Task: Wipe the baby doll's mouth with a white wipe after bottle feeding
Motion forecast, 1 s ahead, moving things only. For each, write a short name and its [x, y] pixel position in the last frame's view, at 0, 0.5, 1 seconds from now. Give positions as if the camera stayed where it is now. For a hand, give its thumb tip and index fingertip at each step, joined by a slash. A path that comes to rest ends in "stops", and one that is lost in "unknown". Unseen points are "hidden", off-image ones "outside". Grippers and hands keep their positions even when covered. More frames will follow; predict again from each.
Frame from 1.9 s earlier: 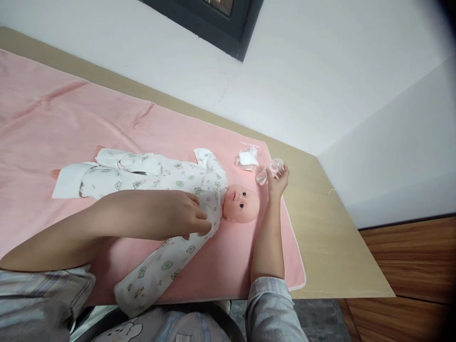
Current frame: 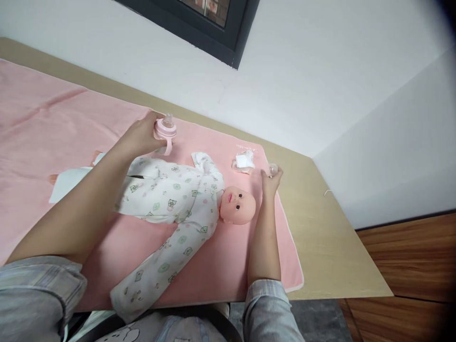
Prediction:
pink baby bottle with handles: [165, 134] [163, 144] [160, 142]
clear bottle cap: [272, 170] [255, 177] hidden
left hand: [166, 142]/[169, 116] [174, 148]/[157, 135] [170, 154]/[151, 126]
right hand: [262, 170]/[275, 165] [250, 182]/[260, 174] [256, 174]/[264, 172]

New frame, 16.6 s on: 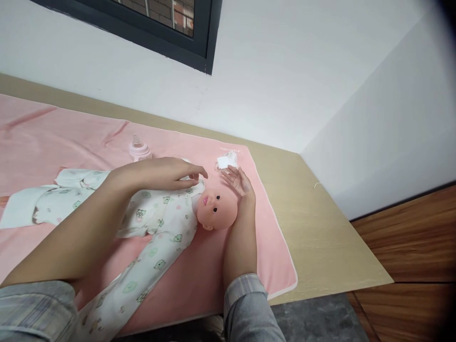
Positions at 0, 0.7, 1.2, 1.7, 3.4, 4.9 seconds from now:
white wipe: [227, 161] [218, 162] [199, 170] [196, 201] [199, 199] [202, 192]
left hand: [197, 182]/[205, 180] [206, 160]/[205, 161] [198, 164]/[187, 170] [198, 197]/[196, 200] [199, 200]/[202, 199] [198, 194]/[203, 190]
right hand: [237, 167]/[230, 167] [248, 169]/[226, 162] [251, 174]/[233, 174] [232, 173]/[224, 176] [222, 174]/[212, 173] [220, 175]/[213, 173]

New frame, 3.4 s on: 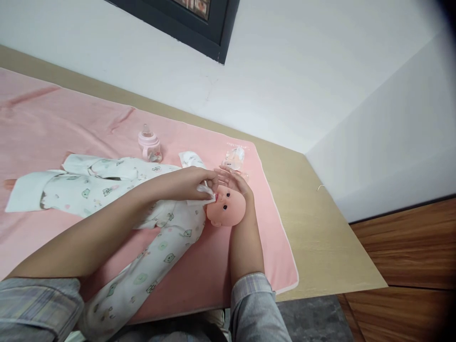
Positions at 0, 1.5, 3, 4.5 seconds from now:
white wipe: [205, 194] [208, 186] [216, 191] [210, 193]
left hand: [210, 196]/[213, 195] [208, 190]/[214, 186] [208, 191]/[221, 188] [207, 197]/[214, 196]

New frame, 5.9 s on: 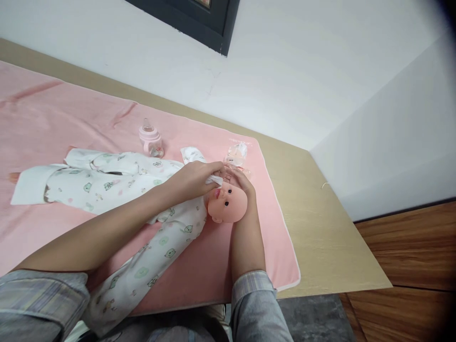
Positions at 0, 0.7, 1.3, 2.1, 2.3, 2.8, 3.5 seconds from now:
white wipe: [215, 180] [217, 188] [218, 185] [206, 168] stops
left hand: [212, 182]/[221, 179] [215, 188]/[220, 189] [210, 185]/[220, 186] [205, 161]/[212, 154] [206, 161]/[213, 153] [209, 159]/[215, 155] [206, 151]/[214, 145]
right hand: [229, 167]/[222, 165] [229, 167]/[222, 164] [227, 166]/[222, 165] [229, 167]/[221, 165] [220, 168]/[217, 166] [214, 165]/[216, 163] [214, 163]/[213, 164]

